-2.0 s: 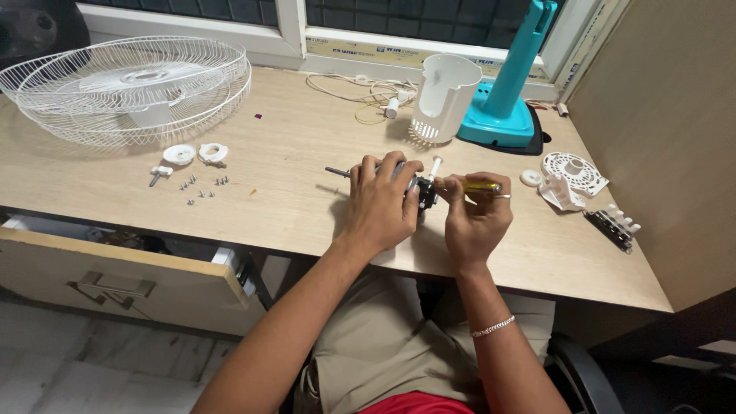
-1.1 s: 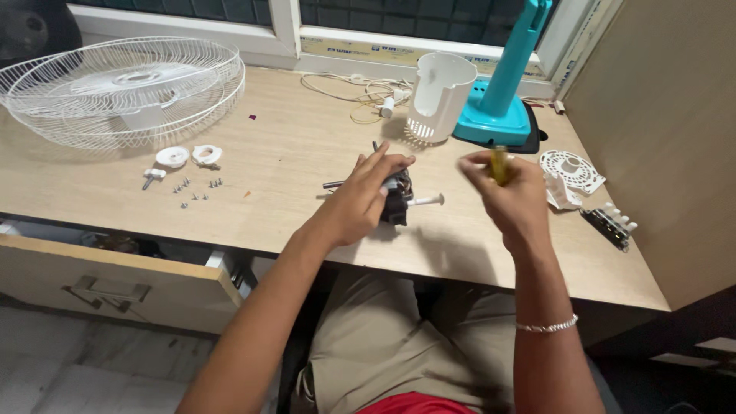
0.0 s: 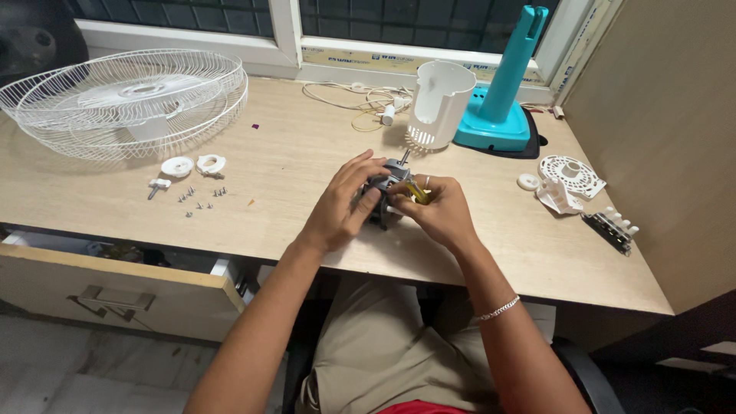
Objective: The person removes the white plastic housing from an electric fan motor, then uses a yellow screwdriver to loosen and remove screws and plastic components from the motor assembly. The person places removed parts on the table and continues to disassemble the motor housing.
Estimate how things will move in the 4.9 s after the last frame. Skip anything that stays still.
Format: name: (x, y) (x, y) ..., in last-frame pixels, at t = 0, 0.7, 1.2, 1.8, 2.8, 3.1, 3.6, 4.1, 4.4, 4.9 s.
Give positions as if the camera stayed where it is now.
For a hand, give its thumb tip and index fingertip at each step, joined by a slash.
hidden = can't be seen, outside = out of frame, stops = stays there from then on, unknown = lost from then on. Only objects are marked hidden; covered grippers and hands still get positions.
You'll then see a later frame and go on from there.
yellow screwdriver: (416, 192) (435, 208) (418, 216) (423, 214) (437, 218) (431, 221) (425, 220) (422, 221) (422, 222) (423, 229)
black gearbox cover with white oscillation pin: (384, 213) (368, 206) (370, 206) (371, 212) stops
left hand: (380, 193)/(388, 175) (364, 187)/(372, 174) (362, 174)/(365, 170) (365, 179)/(364, 178) (414, 192)/(400, 189) (390, 178)/(381, 176) (246, 202)/(241, 197) (211, 212)/(208, 212) (214, 212)/(208, 210) (362, 213)/(376, 187)
right hand: (395, 200)/(391, 192) (411, 202)/(409, 196) (400, 213)/(396, 203) (405, 206)/(401, 195) (410, 204)/(419, 187) (408, 204)/(409, 195) (400, 209)/(398, 209) (395, 213)/(395, 215) (395, 214)/(395, 215) (391, 223)/(394, 202)

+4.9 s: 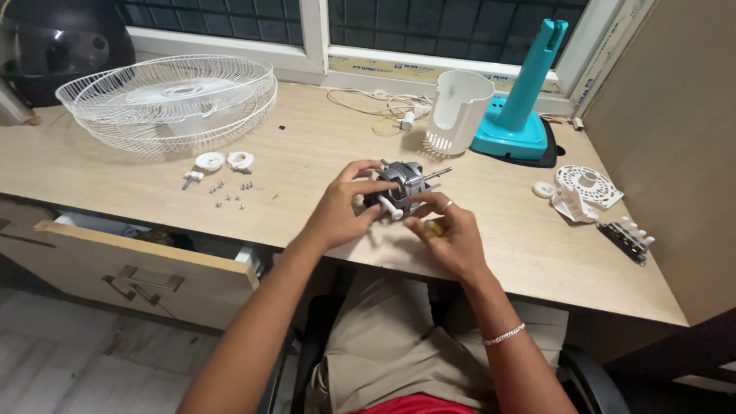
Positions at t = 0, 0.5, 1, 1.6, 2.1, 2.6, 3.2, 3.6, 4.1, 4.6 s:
yellow screwdriver: (435, 228) (432, 228) (428, 235) (421, 232) (426, 230) (428, 235) (419, 238) (423, 228) (423, 222) (428, 224)
left hand: (378, 210)/(392, 186) (387, 214)/(394, 197) (388, 213)/(393, 199) (386, 213)/(392, 196) (387, 214)/(392, 198) (386, 213)/(392, 197) (387, 215)/(394, 199) (390, 217)/(397, 201) (389, 216)/(395, 201) (394, 231)/(392, 186)
right hand: (404, 221)/(409, 201) (404, 218)/(411, 209) (405, 223)/(412, 210) (403, 226)/(402, 206) (399, 222)/(412, 213) (400, 225)/(410, 200) (404, 232)/(404, 213) (405, 225)/(410, 219) (404, 221)/(407, 222) (413, 215)/(415, 213)

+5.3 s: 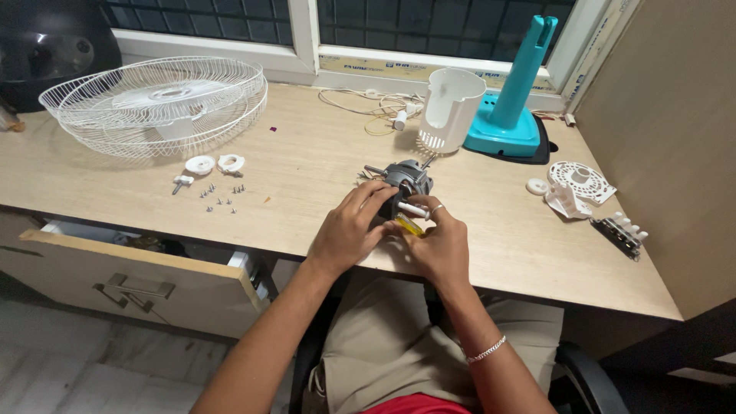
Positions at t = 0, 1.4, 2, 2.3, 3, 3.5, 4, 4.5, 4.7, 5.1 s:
yellow screwdriver: (411, 227) (436, 220) (467, 212) (456, 213) (463, 218) (459, 212) (460, 209) (462, 213) (464, 214) (462, 220)
black gearbox cover with white oscillation pin: (404, 208) (403, 206) (420, 196) (418, 209) (413, 213) (406, 215) (409, 216) (407, 216) stops
left hand: (389, 229)/(394, 188) (381, 222)/(392, 189) (399, 225)/(393, 182) (425, 236)/(427, 195) (418, 230)/(411, 193) (421, 242)/(399, 190) (427, 244)/(406, 186) (419, 232)/(406, 207) (415, 227)/(405, 208) (415, 226)/(406, 211)
right hand: (387, 225)/(409, 198) (423, 203)/(423, 215) (452, 196)/(438, 206) (442, 200)/(428, 211) (429, 210)/(439, 200) (431, 207)/(429, 202) (433, 203)/(425, 205) (428, 212)/(431, 199) (427, 216)/(430, 202) (423, 218)/(426, 203)

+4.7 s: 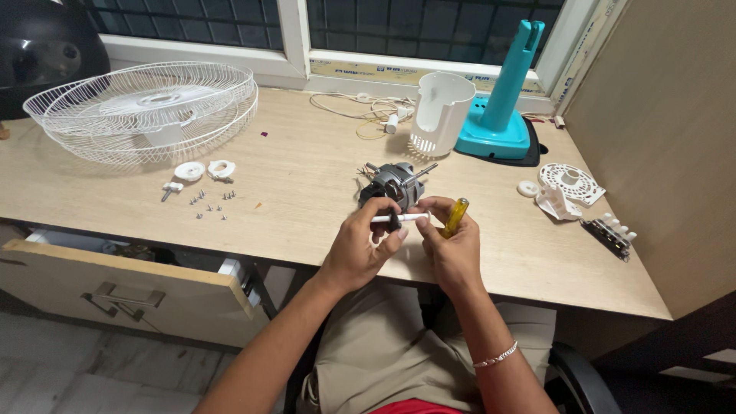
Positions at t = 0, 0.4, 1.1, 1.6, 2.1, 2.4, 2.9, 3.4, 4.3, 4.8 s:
yellow screwdriver: (454, 217) (453, 222) (446, 225) (484, 221) (525, 216) (511, 213) (499, 215) (491, 216) (485, 223) (477, 227)
black gearbox cover with white oscillation pin: (396, 219) (394, 221) (405, 217) (447, 209) (505, 220) (497, 216) (498, 204) (503, 202) (518, 198) (518, 198)
left hand: (406, 231)/(396, 212) (405, 230)/(396, 215) (414, 242)/(395, 191) (367, 208)/(355, 182) (369, 207)/(364, 184) (373, 210)/(368, 189) (378, 211)/(370, 191) (378, 211)/(370, 191) (388, 213)/(368, 196) (374, 210)/(359, 190)
right hand: (418, 219)/(421, 205) (414, 221)/(417, 206) (418, 219)/(417, 220) (455, 206)/(455, 212) (509, 217)/(515, 211) (502, 218)/(509, 207) (490, 220)/(504, 202) (479, 219)/(488, 208) (474, 227)/(482, 216) (465, 230)/(472, 222)

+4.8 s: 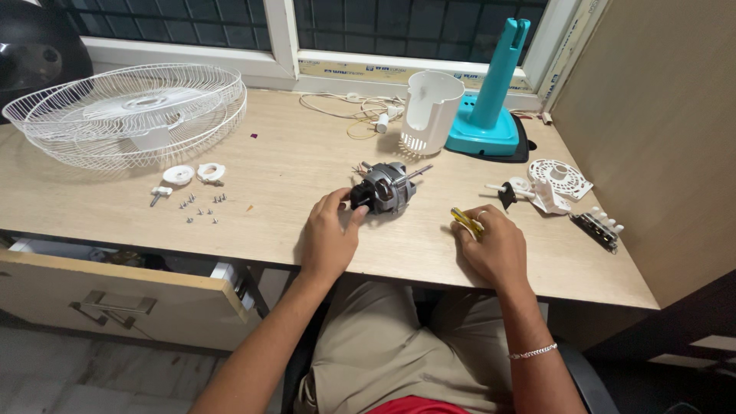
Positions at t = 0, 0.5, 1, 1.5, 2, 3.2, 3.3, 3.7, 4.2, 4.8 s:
left hand: (364, 210)/(348, 190) (340, 205)/(342, 189) (340, 212)/(346, 188) (374, 216)/(368, 208) (375, 224)/(371, 215) (358, 220)/(361, 193) (360, 219)/(360, 193) (369, 220)/(363, 198) (366, 223)/(353, 187) (351, 231)/(354, 192)

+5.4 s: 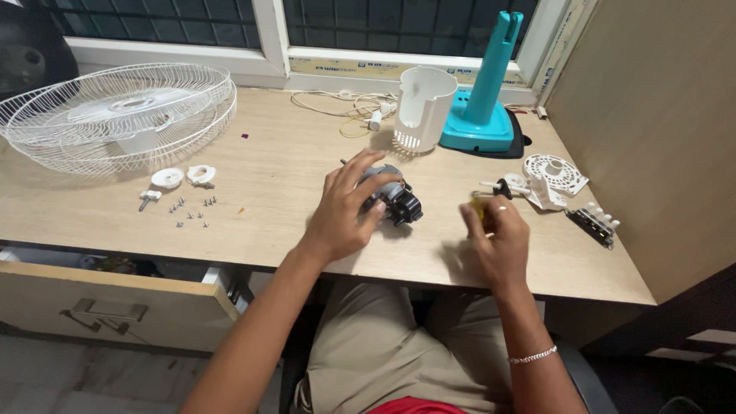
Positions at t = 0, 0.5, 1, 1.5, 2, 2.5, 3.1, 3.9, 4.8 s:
yellow screwdriver: (481, 213) (461, 216) (453, 207) (421, 223) (415, 223) (422, 220) (437, 201) (419, 206) (414, 210)
left hand: (379, 209)/(395, 180) (390, 211)/(399, 179) (383, 205)/(392, 173) (380, 206)/(391, 171) (377, 206)/(389, 170) (379, 205)/(388, 171) (381, 206)/(378, 181) stops
right hand: (464, 207)/(469, 208) (459, 213)/(464, 208) (451, 215)/(456, 203) (423, 227)/(425, 219) (416, 230)/(419, 222) (426, 224)/(426, 218) (446, 202)/(445, 209) (425, 209)/(427, 207) (417, 219)/(423, 206)

